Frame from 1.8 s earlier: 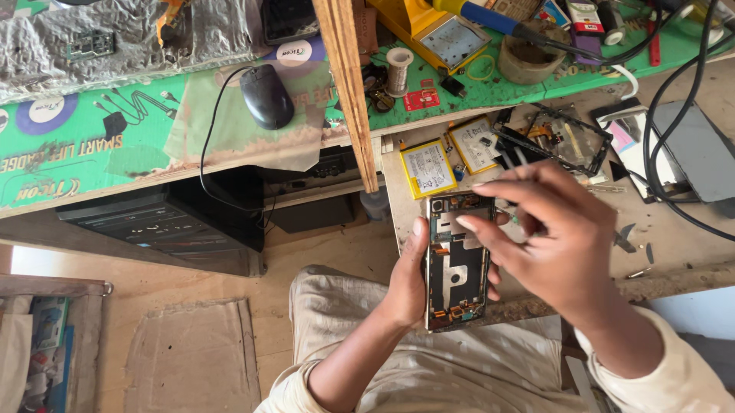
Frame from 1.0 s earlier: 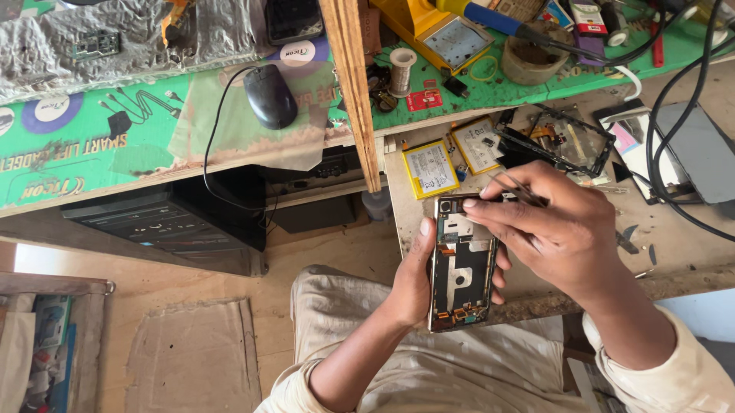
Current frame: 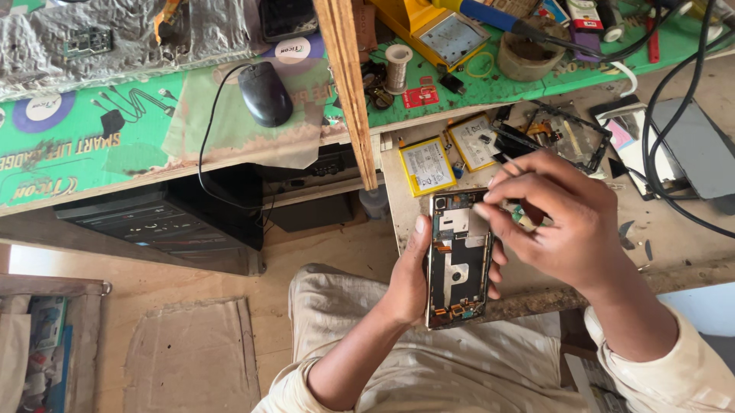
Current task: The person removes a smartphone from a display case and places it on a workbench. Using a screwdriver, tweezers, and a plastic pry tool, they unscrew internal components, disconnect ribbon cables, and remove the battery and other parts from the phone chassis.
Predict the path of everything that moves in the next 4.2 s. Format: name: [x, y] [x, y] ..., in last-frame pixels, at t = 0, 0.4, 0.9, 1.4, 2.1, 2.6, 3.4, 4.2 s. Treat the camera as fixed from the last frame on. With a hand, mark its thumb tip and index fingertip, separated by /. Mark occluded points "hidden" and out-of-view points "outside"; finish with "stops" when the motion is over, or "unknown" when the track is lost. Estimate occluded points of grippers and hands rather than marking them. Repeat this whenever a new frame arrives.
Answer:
metal tweezers: [526, 195] [534, 186] [529, 183] [532, 186] [539, 204] [537, 197] [530, 193] [527, 186]
left hand: [418, 214]/[493, 230] [409, 215]/[487, 229] [405, 214]/[488, 239] [410, 216]/[492, 239] [415, 229]/[473, 225] [433, 245]/[482, 219] [435, 241]/[476, 207] [409, 217]/[482, 215]
right hand: [482, 208]/[498, 194] [489, 205]/[498, 193] [496, 214]/[496, 209] [503, 216]/[502, 209] [476, 223]/[492, 204] [485, 213]/[490, 199] [481, 206]/[489, 197] [504, 205]/[503, 203]

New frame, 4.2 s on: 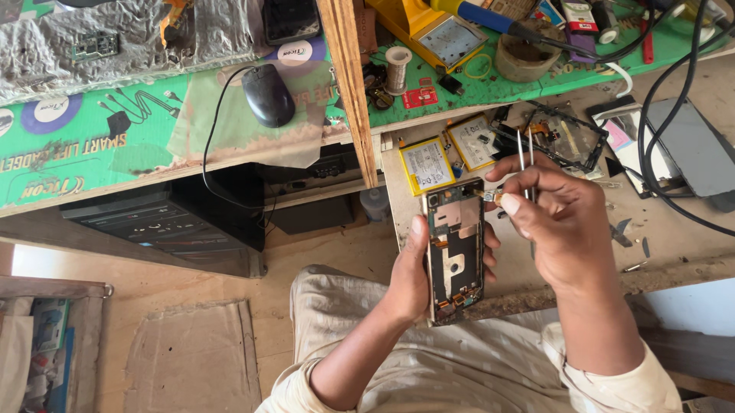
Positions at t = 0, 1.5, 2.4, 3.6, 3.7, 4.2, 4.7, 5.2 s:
metal tweezers: [529, 184] [536, 191] [492, 162] [479, 169] [479, 166] [493, 148] [513, 158] [504, 145]
left hand: [413, 215]/[485, 214] [403, 200]/[491, 213] [436, 193]/[515, 244] [445, 199]/[514, 254] [447, 197]/[516, 255] [451, 198]/[518, 253] [442, 193]/[515, 247] [438, 193]/[511, 247]
right hand: [507, 202]/[506, 201] [502, 191]/[500, 180] [495, 189]/[466, 184] [480, 196]/[475, 188] [482, 192]/[476, 187] [480, 181]/[482, 181] [485, 186]/[478, 177] [481, 172]/[473, 159]

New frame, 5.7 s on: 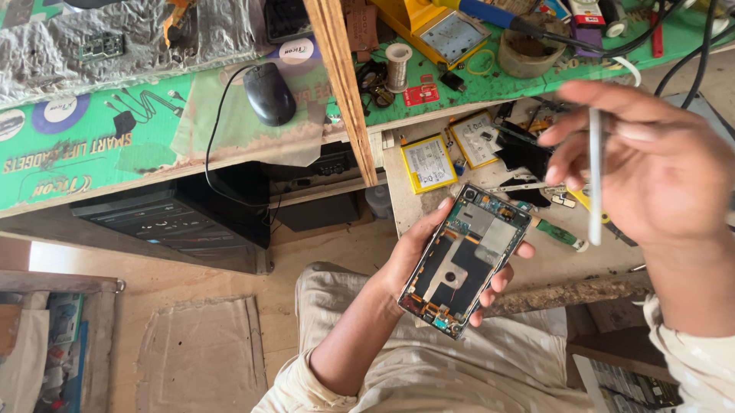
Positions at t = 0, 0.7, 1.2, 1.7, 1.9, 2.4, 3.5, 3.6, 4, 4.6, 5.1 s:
opened smartphone chassis: [465, 260] [469, 255] [462, 247] [463, 248] [461, 246] [461, 254] [457, 267] [451, 267] [428, 270] [427, 267] [440, 271]
metal tweezers: [595, 172] [646, 243] [637, 240] [492, 270] [475, 277] hidden [583, 233] [577, 235] [549, 249] [605, 261] [601, 269]
left hand: [446, 196]/[524, 251] [435, 195]/[517, 239] [423, 193]/[509, 223] [426, 207]/[474, 210] [420, 202]/[479, 203] [453, 245]/[495, 223] [447, 253]/[495, 240] [439, 250]/[490, 241] [407, 240]/[474, 242] [408, 240]/[478, 232] [420, 249]/[488, 244]
right hand: [621, 132]/[577, 89] [624, 247]/[591, 237] [594, 242]/[562, 241] [472, 247]/[472, 230] [468, 250]/[464, 236] [528, 257]/[527, 251] [518, 226]/[522, 223] [517, 235]/[517, 233] [482, 247]/[483, 245] [637, 240]/[548, 254] [579, 261]/[569, 264]

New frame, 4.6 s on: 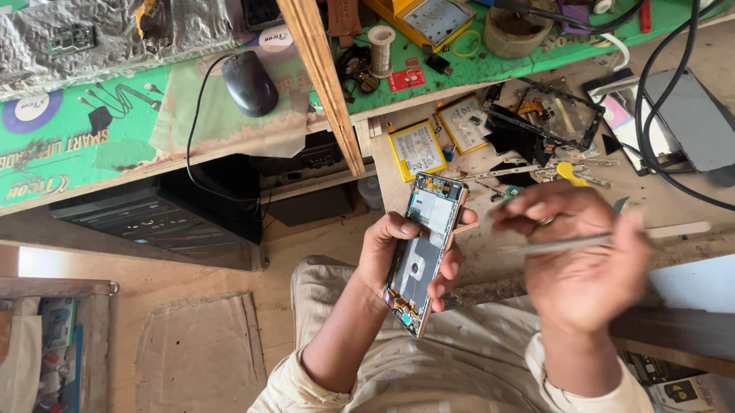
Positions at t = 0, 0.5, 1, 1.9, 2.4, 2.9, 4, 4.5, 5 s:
opened smartphone chassis: [425, 254] [438, 257] [424, 258] [424, 261] [425, 260] [427, 262] [441, 254] [427, 258] [414, 257]
metal tweezers: [603, 239] [599, 246] [571, 291] [574, 295] [569, 302] [573, 304] [630, 238] [568, 256] [542, 295]
left hand: [405, 227]/[475, 215] [418, 235]/[485, 228] [402, 233]/[474, 225] [404, 236]/[476, 235] [409, 234]/[477, 235] [410, 237]/[481, 237] [432, 241]/[483, 213] [413, 233]/[478, 222] [399, 230]/[460, 221]
right hand: [634, 216]/[546, 234] [577, 240]/[567, 244] [522, 266]/[541, 258] [515, 272]/[544, 261] [508, 269]/[533, 261] [513, 273]/[533, 264] [592, 229]/[617, 224] [543, 243]/[576, 239] [496, 262]/[540, 262]

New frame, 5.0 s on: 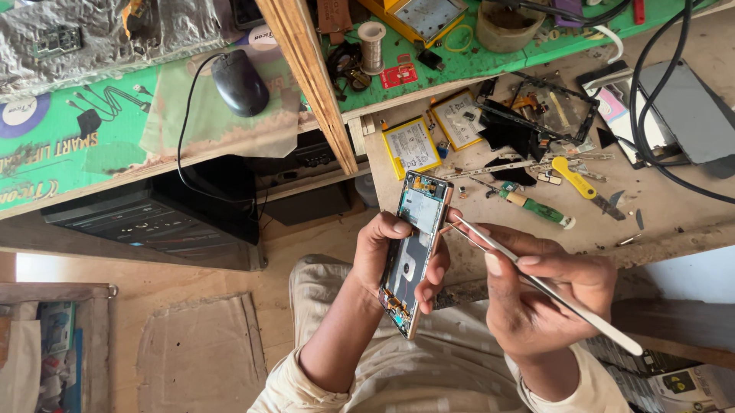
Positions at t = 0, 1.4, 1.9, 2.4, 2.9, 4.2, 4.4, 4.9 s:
opened smartphone chassis: [415, 252] [416, 246] [410, 243] [425, 238] [437, 245] [441, 249] stops
metal tweezers: [546, 288] [537, 242] [519, 226] [634, 206] [575, 231] [558, 205] [547, 213] [526, 207]
left hand: [399, 225]/[461, 216] [407, 214]/[441, 214] [398, 216]/[429, 209] [415, 229]/[460, 202] [428, 240]/[471, 218] [442, 246]/[473, 229] [441, 241]/[469, 223] [440, 241]/[472, 230]
right hand: [498, 256]/[542, 255] [491, 220]/[527, 223] [482, 212]/[507, 214] [623, 217]/[567, 239] [550, 230]/[508, 216] [493, 221]/[496, 212] [487, 216]/[496, 208] [483, 216]/[491, 218]

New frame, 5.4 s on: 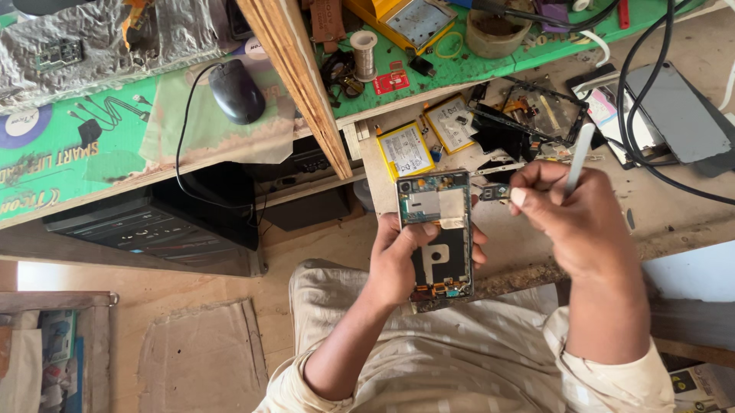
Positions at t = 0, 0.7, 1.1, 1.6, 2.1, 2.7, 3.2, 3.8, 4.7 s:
opened smartphone chassis: [436, 236] [429, 232] [428, 235] [434, 231] [438, 226] [421, 240] [434, 240] [446, 239] [446, 235]
metal tweezers: [575, 166] [525, 182] hidden hidden hidden [647, 320] [643, 295] [627, 244] [558, 265]
small SIM card tray: [495, 193] [477, 188] [478, 196] stops
left hand: [431, 231]/[467, 207] [421, 224]/[462, 194] [423, 225]/[466, 199] [434, 221]/[459, 202] [434, 219]/[468, 191] [398, 217]/[462, 206] [422, 227]/[477, 204] [442, 231]/[476, 214] [445, 223]/[474, 212]
right hand: [512, 196]/[509, 197] [501, 191]/[503, 182] [556, 225]/[556, 250] outside outside [729, 309]/[707, 331] [714, 261]/[628, 298] [678, 231]/[590, 236] [523, 237]/[529, 234]

